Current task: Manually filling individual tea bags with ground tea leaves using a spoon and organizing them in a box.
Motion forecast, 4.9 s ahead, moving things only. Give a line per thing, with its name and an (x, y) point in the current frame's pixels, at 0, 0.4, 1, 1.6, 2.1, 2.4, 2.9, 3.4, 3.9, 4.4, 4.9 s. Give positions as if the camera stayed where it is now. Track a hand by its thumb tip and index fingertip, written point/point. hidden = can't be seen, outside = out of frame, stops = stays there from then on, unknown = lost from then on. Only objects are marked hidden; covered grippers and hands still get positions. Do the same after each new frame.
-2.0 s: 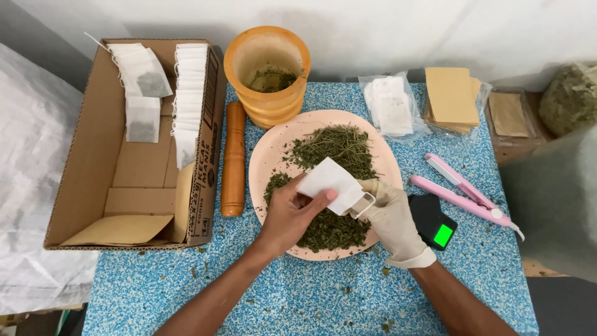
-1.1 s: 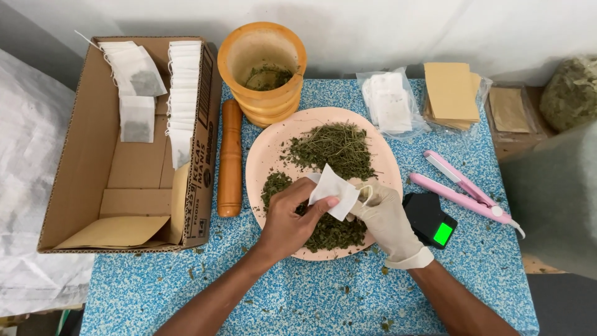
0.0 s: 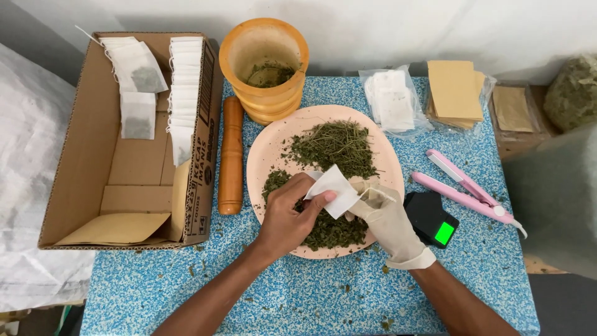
white drawstring tea bag: (333, 191) (332, 191) (328, 190) (326, 195) (325, 199) (324, 198) (328, 195) (322, 193) (324, 192) (314, 182) (316, 189)
left hand: (336, 188)/(321, 207) (334, 192)/(319, 209) (327, 191)/(323, 193) (325, 187)/(318, 192) (327, 191)/(326, 191) (327, 190)/(326, 190) (325, 189)/(318, 194) (315, 183)/(310, 191) (329, 197)/(330, 190) (319, 188)/(321, 176) (327, 197)/(322, 183)
right hand: (337, 194)/(335, 196) (338, 198)/(342, 206) (338, 194)/(338, 191) (352, 201)/(352, 195) (340, 198)/(342, 197) (344, 196)/(345, 195) (336, 190)/(336, 188) (352, 185)/(343, 179) (346, 192)/(348, 187) (350, 185)/(339, 193) (347, 187)/(345, 192)

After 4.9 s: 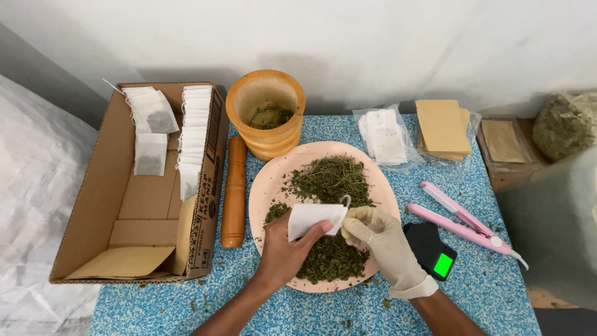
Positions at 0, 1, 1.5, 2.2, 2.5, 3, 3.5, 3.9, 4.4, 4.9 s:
white drawstring tea bag: (316, 220) (317, 222) (332, 216) (326, 225) (327, 226) (328, 228) (326, 225) (326, 222) (330, 224) (296, 212)
left hand: (326, 228)/(322, 215) (328, 228)/(328, 218) (331, 228)/(316, 194) (328, 229)/(325, 220) (328, 231)/(323, 225) (346, 253)/(331, 209) (342, 247)/(333, 208) (338, 240)/(333, 205) (342, 246)/(336, 212) (307, 226)/(299, 199)
right hand: (346, 218)/(344, 223) (342, 227)/(337, 227) (355, 215)/(352, 210) (336, 236)/(328, 224) (342, 233)/(333, 220) (342, 228)/(334, 231) (339, 234)/(328, 223) (349, 223)/(338, 227) (352, 228)/(335, 231) (350, 238)/(351, 223)

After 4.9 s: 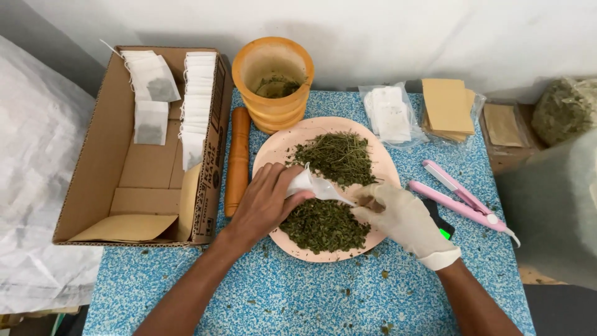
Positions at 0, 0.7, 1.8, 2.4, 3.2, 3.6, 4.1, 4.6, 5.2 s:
white drawstring tea bag: (300, 184) (294, 185) (307, 191) (309, 193) (316, 202) (308, 196) (306, 194) (299, 188) (302, 189)
white plastic spoon: (343, 199) (360, 194) (374, 194) (377, 194) (350, 187) (350, 181) (353, 191) (371, 165) (355, 183)
left hand: (311, 198)/(304, 171) (308, 199)/(297, 170) (320, 206)/(311, 177) (319, 212)/(313, 179) (328, 221)/(323, 182) (322, 216)/(314, 174) (321, 213)/(310, 170) (312, 203)/(303, 164) (314, 203)/(308, 168)
right hand: (353, 211)/(353, 197) (384, 198)/(357, 195) (375, 189)/(374, 185) (386, 186)/(384, 185) (343, 178)/(339, 181) (341, 177)/(339, 175) (345, 192)/(345, 181) (382, 151)/(374, 159) (364, 170)/(358, 176)

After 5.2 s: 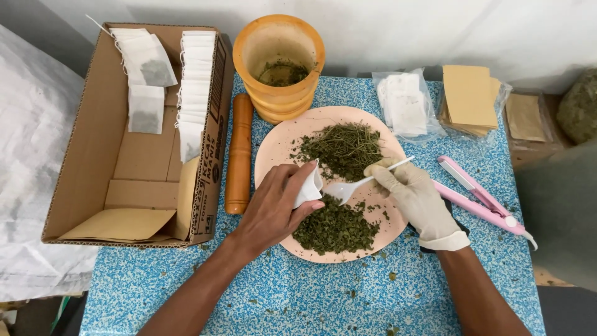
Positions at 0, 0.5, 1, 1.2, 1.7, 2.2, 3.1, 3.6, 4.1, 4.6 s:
white drawstring tea bag: (309, 188) (312, 190) (321, 196) (321, 196) (321, 194) (319, 199) (303, 188) (302, 189) (302, 186) (307, 188)
white plastic spoon: (366, 180) (388, 175) (378, 169) (369, 168) (358, 187) (360, 189) (370, 166) (357, 182) (357, 183) (382, 175)
left hand: (321, 203)/(316, 164) (322, 206)/(320, 168) (332, 215)/(328, 171) (333, 214)/(327, 169) (333, 216)/(324, 165) (335, 227)/(323, 168) (319, 204)/(303, 157) (315, 201)/(304, 160) (315, 196)/(306, 158) (322, 204)/(310, 160)
right hand: (376, 167)/(368, 172) (407, 154)/(393, 164) (392, 155)/(380, 163) (380, 152)/(367, 160) (353, 181)/(349, 188) (358, 181)/(351, 188) (385, 154)/(371, 161) (370, 167)/(356, 173) (367, 167)/(355, 178) (400, 155)/(381, 164)

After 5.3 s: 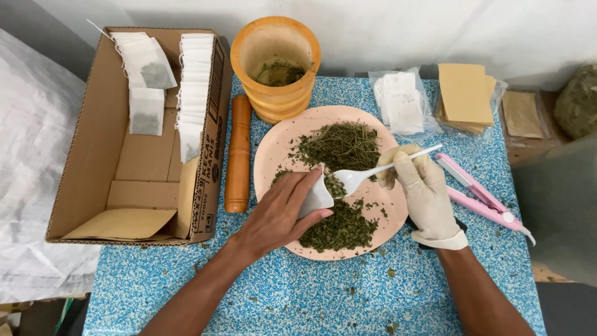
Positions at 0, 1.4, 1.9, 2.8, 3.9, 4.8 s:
white drawstring tea bag: (316, 195) (311, 190) (308, 186) (308, 188) (308, 193) (304, 193)
white plastic spoon: (380, 169) (377, 180) (368, 172) (369, 177) (376, 171) (377, 168)
left hand: (328, 213)/(322, 169) (323, 206)/(316, 167) (319, 201)/(312, 162) (321, 203)/(310, 160) (326, 210)/(314, 166) (314, 202)/(309, 160)
right hand: (399, 153)/(380, 163) (389, 172)/(372, 177) (382, 163)/(368, 168) (384, 162)/(369, 170) (397, 159)/(376, 166) (391, 162)/(375, 166)

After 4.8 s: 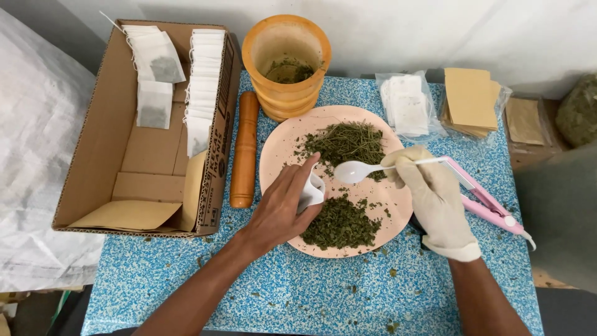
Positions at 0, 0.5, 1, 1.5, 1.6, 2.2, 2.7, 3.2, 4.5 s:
white drawstring tea bag: (312, 190) (313, 190) (314, 191) (314, 191) (314, 191) (316, 193) (310, 192) (310, 189) (328, 197)
white plastic spoon: (385, 167) (369, 180) (370, 181) (374, 179) (375, 179) (389, 170) (363, 195) (370, 190) (357, 212)
left hand: (321, 199)/(318, 157) (320, 197)/(319, 156) (322, 199)/(319, 160) (323, 198)/(321, 160) (324, 198)/(322, 160) (325, 201)/(323, 161) (323, 200)/(316, 156) (325, 197)/(316, 157) (325, 199)/(330, 180)
right hand: (400, 162)/(383, 165) (381, 168)/(366, 175) (381, 166)/(368, 174) (383, 165)/(371, 176) (383, 165)/(371, 177) (413, 152)/(393, 160) (373, 213)/(364, 197) (379, 188)/(366, 184) (346, 187)/(337, 184)

